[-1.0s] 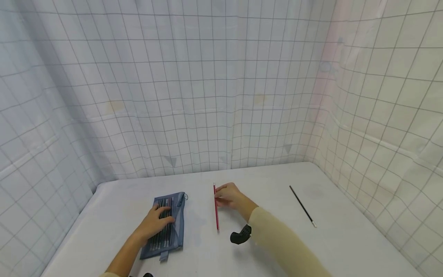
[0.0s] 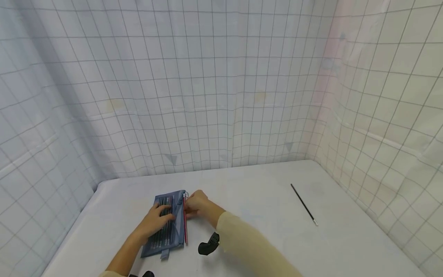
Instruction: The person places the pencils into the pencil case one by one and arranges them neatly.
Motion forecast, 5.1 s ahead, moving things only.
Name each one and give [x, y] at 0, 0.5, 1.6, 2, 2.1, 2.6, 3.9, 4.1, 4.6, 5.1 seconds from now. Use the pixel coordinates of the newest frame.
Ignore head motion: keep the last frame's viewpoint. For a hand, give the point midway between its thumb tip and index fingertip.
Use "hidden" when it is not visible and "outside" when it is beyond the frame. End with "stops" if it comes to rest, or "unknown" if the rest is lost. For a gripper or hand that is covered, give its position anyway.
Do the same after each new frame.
right hand: [177, 205] [174, 205] [178, 199] [186, 198] [189, 197] [203, 193] [239, 187] [246, 186] [261, 184] [276, 184]

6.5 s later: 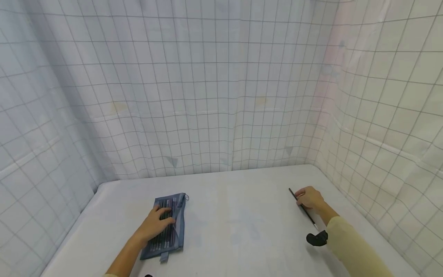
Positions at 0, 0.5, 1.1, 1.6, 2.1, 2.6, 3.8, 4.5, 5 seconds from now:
black pencil with a white eraser tip: [303, 209] [304, 206] [289, 203] [279, 204] [259, 205] [249, 206] [201, 216] [184, 221] hidden
right hand: [290, 199] [289, 197] [277, 192] [266, 191] [247, 193] [236, 193] [188, 205] [174, 208] [172, 208]

